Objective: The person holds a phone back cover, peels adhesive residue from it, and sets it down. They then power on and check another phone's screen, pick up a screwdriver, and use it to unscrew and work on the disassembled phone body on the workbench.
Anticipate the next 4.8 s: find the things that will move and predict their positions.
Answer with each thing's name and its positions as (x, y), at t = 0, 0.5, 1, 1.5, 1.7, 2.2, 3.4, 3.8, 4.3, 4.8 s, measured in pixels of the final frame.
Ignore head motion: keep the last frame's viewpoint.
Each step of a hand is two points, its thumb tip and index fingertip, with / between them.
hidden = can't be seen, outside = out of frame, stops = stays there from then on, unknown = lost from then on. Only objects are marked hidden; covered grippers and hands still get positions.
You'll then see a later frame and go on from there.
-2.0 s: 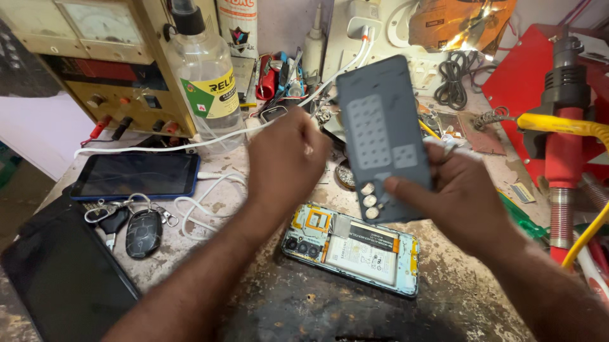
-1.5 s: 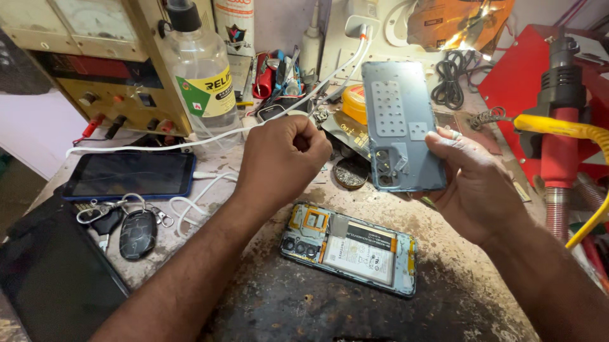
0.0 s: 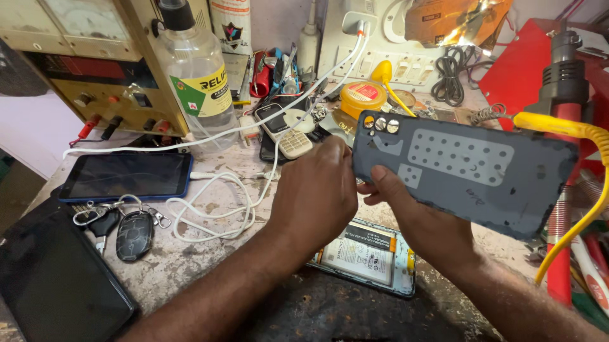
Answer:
grey-blue phone back cover: (462, 171) (466, 143) (467, 163) (479, 146) (473, 153) (472, 163) (462, 169) (462, 171) (446, 167) (444, 165)
left hand: (348, 157)/(342, 163) (357, 151)/(359, 150) (349, 158)/(342, 161) (339, 135)/(337, 153) (356, 151)/(360, 152) (345, 148)/(341, 151) (343, 127)/(343, 126) (317, 114)/(311, 117) (335, 133)/(334, 129) (328, 148)/(333, 131)
right hand: (380, 171)/(369, 165) (413, 145)/(398, 142) (387, 163)/(374, 155) (410, 151)/(402, 142) (399, 158)/(388, 149) (388, 166)/(374, 156) (382, 177)/(373, 166) (380, 180)/(371, 173) (375, 187)/(367, 180) (376, 188)/(368, 183)

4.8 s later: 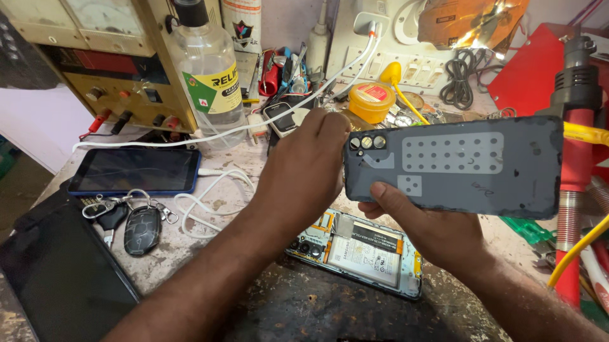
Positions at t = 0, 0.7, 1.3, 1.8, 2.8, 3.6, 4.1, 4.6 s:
grey-blue phone back cover: (452, 168) (455, 144) (471, 143) (468, 148) (479, 147) (477, 190) (494, 174) (487, 178)
left hand: (335, 148)/(341, 132) (330, 121)/(323, 106) (353, 140)/(359, 140) (319, 127)/(320, 120) (367, 148)/(368, 154) (359, 167)/(354, 145) (374, 147)/(373, 149) (361, 158)/(355, 154)
right hand: (382, 190)/(374, 185) (393, 174)/(381, 168) (410, 161)/(396, 154) (400, 172)/(387, 167) (411, 159)/(395, 153) (389, 186)/(426, 118) (405, 168)/(395, 148) (390, 174)/(395, 139)

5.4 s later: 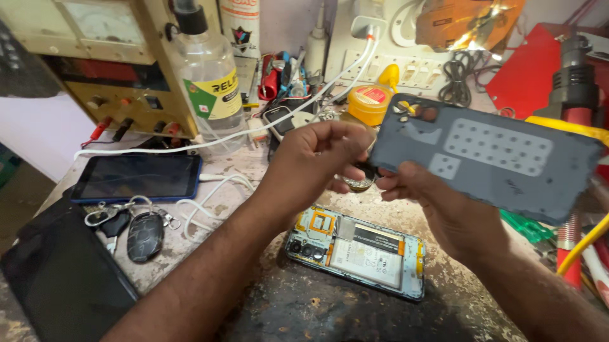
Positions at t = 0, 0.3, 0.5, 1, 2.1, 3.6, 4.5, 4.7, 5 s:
grey-blue phone back cover: (485, 157) (388, 116) (374, 116) (374, 115) (373, 128) (372, 132) (363, 118) (366, 125) (358, 128)
left hand: (358, 143)/(363, 143) (310, 119)/(316, 120) (302, 118)/(306, 118) (307, 120)/(307, 120) (328, 164)/(329, 158) (324, 163)/(323, 160) (316, 145)/(315, 151) (309, 149)/(315, 152) (292, 92)/(287, 82)
right hand: (411, 169)/(398, 156) (434, 137)/(432, 124) (424, 143)/(421, 127) (415, 155)/(420, 123) (421, 148)/(420, 124) (428, 148)/(418, 140) (430, 139)/(424, 126) (424, 142)/(423, 135) (412, 164)/(412, 153)

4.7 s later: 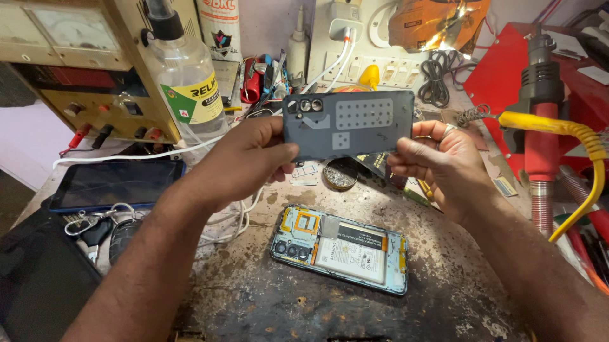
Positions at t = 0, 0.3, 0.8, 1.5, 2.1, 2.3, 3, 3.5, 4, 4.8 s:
grey-blue phone back cover: (349, 124) (342, 129) (382, 123) (416, 141) (418, 139) (415, 142) (410, 142) (406, 147) (414, 142) (436, 125)
left hand: (294, 150)/(301, 153) (275, 94)/(269, 85) (338, 168)/(341, 178) (344, 170)/(349, 160) (329, 186)/(335, 177) (338, 178)/(337, 165) (325, 147)/(319, 161) (343, 162)/(346, 154) (331, 172)/(333, 164) (308, 144)/(299, 145)
right hand: (407, 140)/(405, 133) (396, 162)/(395, 151) (374, 179)/(367, 165) (379, 170)/(368, 168) (374, 188)/(369, 171) (371, 185)/(364, 171) (396, 153)/(380, 160) (396, 150)/(374, 160) (382, 160)/(369, 162) (444, 150)/(460, 142)

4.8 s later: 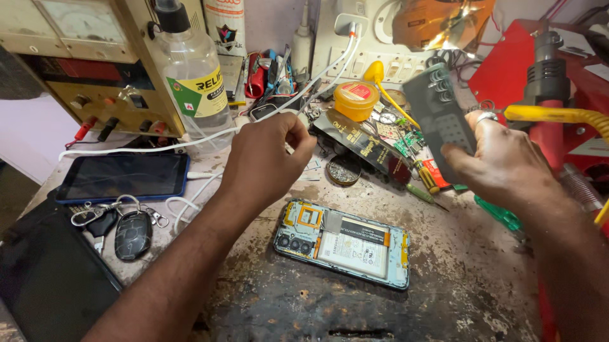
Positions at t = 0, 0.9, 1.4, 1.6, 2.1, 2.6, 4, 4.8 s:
grey-blue phone back cover: (441, 122) (414, 170) stops
black smartphone in a black case: (57, 277) (57, 277) (57, 277) (57, 277) (57, 277) (57, 277) (3, 273) (329, 123)
black screen protector packet with gold lettering: (360, 143) (359, 140) (432, 132) (412, 141) (430, 160) stops
left hand: (311, 139)/(302, 141) (301, 126)/(299, 129) (304, 134)/(302, 133) (305, 155)/(300, 152) (306, 146)/(307, 145) (206, 187)/(200, 171) (45, 271)/outside (355, 105)/(309, 83)
right hand: (448, 147)/(463, 139) (378, 172)/(385, 155) (433, 139)/(442, 135) (421, 174)/(436, 168) (368, 284)/(344, 193) (360, 262)/(341, 192) (351, 266)/(337, 192) (380, 176)/(336, 149)

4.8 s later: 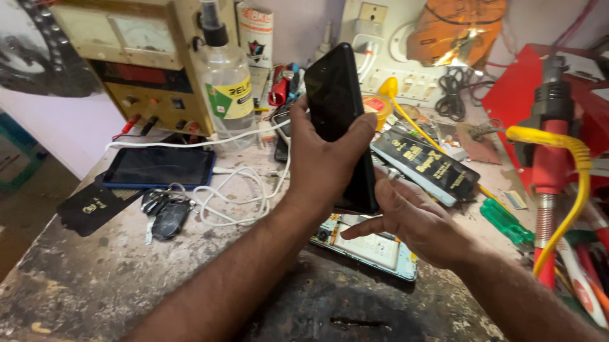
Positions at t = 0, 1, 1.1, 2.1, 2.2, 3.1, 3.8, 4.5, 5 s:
left hand: (369, 116)/(327, 94) (369, 118)/(323, 111) (368, 118)/(323, 113) (322, 107)/(322, 105) (322, 108)/(322, 104) (318, 96)/(331, 106) (314, 101)/(325, 106) stops
right hand: (388, 182)/(349, 157) (366, 212)/(380, 136) (366, 213)/(379, 136) (369, 193)/(380, 133) (369, 193)/(382, 133) (382, 188)/(380, 139) (379, 192)/(380, 139) (378, 192)/(381, 139) (378, 202)/(380, 138)

